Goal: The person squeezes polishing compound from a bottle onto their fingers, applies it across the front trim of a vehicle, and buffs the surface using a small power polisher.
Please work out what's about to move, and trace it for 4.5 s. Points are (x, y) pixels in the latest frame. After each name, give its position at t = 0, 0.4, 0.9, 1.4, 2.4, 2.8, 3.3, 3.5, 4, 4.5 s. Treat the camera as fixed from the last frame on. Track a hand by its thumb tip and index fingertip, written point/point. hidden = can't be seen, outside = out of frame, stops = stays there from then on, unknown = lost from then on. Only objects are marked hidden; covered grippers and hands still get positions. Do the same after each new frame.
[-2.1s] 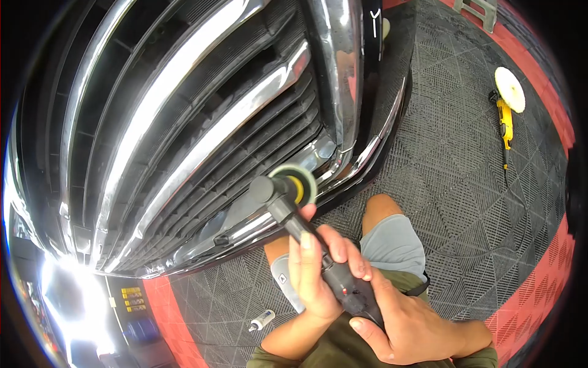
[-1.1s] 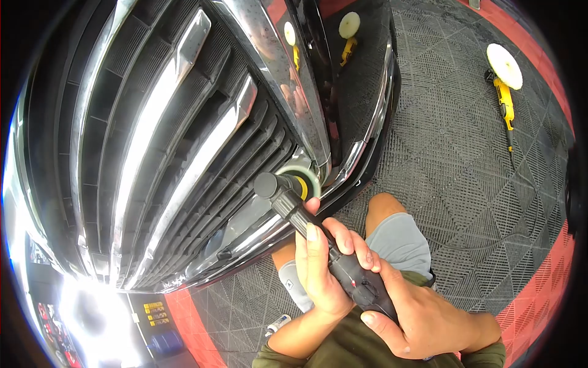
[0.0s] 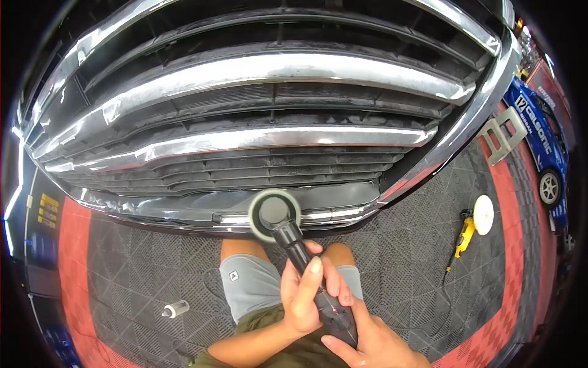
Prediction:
small black cordless polisher: (311, 278) (359, 263) (366, 259) (390, 264) (385, 268) (397, 267) (317, 290) (302, 296) (318, 300) (378, 296)
left hand: (316, 262)/(320, 246) (378, 260)/(373, 250) (377, 248)/(370, 242) (399, 244)/(394, 238) (393, 250)/(390, 239) (404, 241)/(399, 238) (319, 258)/(318, 244) (304, 262)/(302, 249) (310, 255)/(307, 239) (366, 249)/(369, 234)

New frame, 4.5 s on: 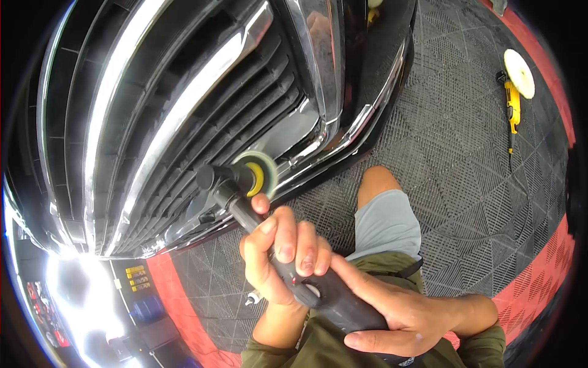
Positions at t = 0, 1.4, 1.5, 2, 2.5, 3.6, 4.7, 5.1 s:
small black cordless polisher: (294, 276) (311, 298) (323, 296) (346, 292) (350, 291) (304, 280) (237, 290) (215, 275)
left hand: (260, 218)/(257, 198) (268, 218)/(279, 199) (285, 212)/(299, 191) (310, 199)/(327, 179) (323, 194)/(334, 173) (280, 227)/(279, 206) (213, 259)/(213, 243) (196, 263)/(194, 253)
right hand: (350, 340)/(331, 256) (339, 349)/(340, 271) (349, 347)/(353, 267) (362, 346)/(370, 264) (371, 339)/(381, 256) (328, 348)/(338, 268) (265, 352)/(270, 287) (251, 343)/(252, 284)

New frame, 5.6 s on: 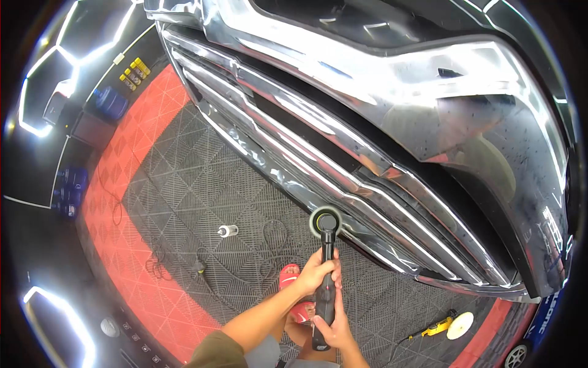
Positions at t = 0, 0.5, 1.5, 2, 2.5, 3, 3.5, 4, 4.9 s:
small black cordless polisher: (326, 279) (284, 252) (253, 230) (247, 221) (263, 239) (260, 237) (278, 258) (249, 233) (200, 176)
left hand: (337, 261)/(337, 255) (294, 235)/(293, 228) (268, 216)/(270, 206) (262, 206)/(272, 199) (280, 226)/(291, 217) (274, 230)/(283, 218) (288, 247)/(295, 246) (260, 219)/(262, 224) (215, 164)/(216, 168)
right hand: (316, 316)/(340, 284) (271, 282)/(288, 263) (234, 255)/(260, 240) (219, 242)/(254, 231) (236, 256)/(272, 250) (234, 261)/(269, 252) (250, 275)/(281, 266) (223, 247)/(254, 236) (174, 189)/(204, 183)

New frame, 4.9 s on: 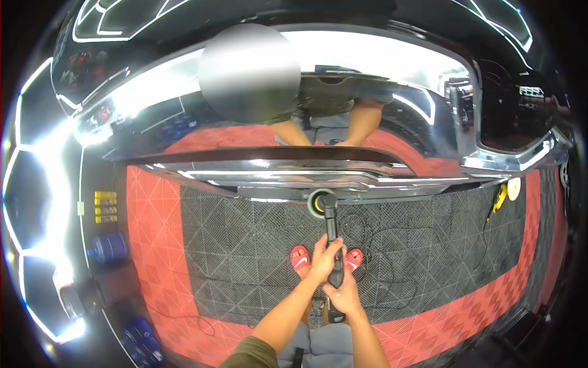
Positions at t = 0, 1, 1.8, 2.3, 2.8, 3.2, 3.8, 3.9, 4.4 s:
small black cordless polisher: (335, 255) (366, 258) (372, 262) (394, 257) (388, 254) (423, 250) (385, 255) (373, 254) (315, 251)
left hand: (341, 236)/(340, 237) (374, 247)/(372, 245) (378, 245)/(376, 246) (403, 242)/(399, 243) (397, 240)/(394, 241) (429, 236)/(427, 237) (390, 235)/(389, 237) (377, 235)/(377, 237) (318, 238)/(319, 238)
right hand: (326, 283)/(338, 255) (355, 286)/(376, 257) (358, 287)/(373, 264) (382, 282)/(396, 261) (380, 285)/(389, 263) (418, 275)/(425, 256) (377, 279)/(384, 257) (367, 280)/(373, 256) (316, 279)/(324, 249)

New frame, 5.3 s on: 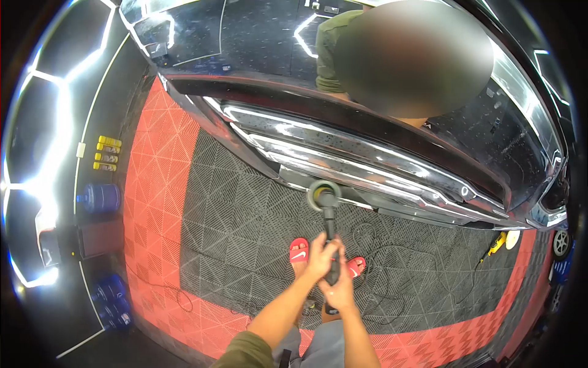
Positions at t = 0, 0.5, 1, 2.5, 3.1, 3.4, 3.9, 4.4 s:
small black cordless polisher: (332, 248) (313, 245) (312, 236) (327, 249) (341, 256) (325, 250) (338, 255) (332, 251)
left hand: (338, 237)/(338, 238) (317, 230)/(317, 230) (312, 219)/(314, 221) (335, 237)/(332, 235) (348, 246)/(346, 243) (337, 241)/(335, 238) (350, 247)/(347, 243) (346, 246)/(343, 243)
right hand: (321, 279)/(341, 251) (311, 274)/(325, 246) (308, 269)/(319, 240) (312, 277)/(333, 253) (321, 281)/(344, 258) (313, 278)/(334, 257) (323, 281)/(345, 259) (318, 275)/(343, 254)

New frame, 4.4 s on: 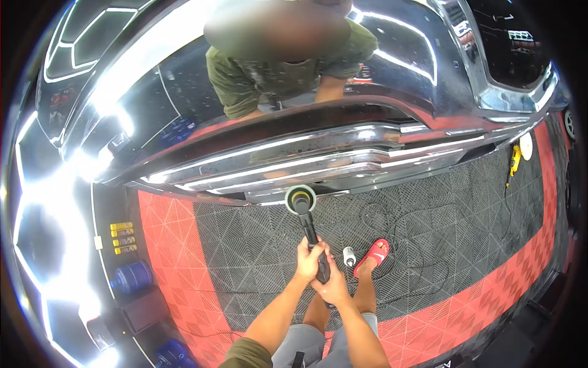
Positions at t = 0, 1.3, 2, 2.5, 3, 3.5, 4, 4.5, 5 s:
small black cordless polisher: (317, 249) (306, 241) (312, 244) (301, 245) (298, 245) (330, 245) (292, 251) (309, 251) (337, 249)
left hand: (326, 241)/(323, 238) (310, 237)/(308, 234) (312, 232)/(312, 231) (297, 233)/(296, 234) (294, 232)/(294, 231) (330, 230)/(328, 231) (291, 237)/(289, 235) (307, 239)/(306, 236) (337, 240)/(335, 236)
right hand: (315, 277)/(331, 249) (319, 265)/(325, 240) (323, 275)/(326, 247) (306, 278)/(312, 251) (305, 277)/(307, 261) (332, 278)/(334, 262) (301, 278)/(308, 247) (312, 279)/(319, 252) (334, 279)/(344, 250)

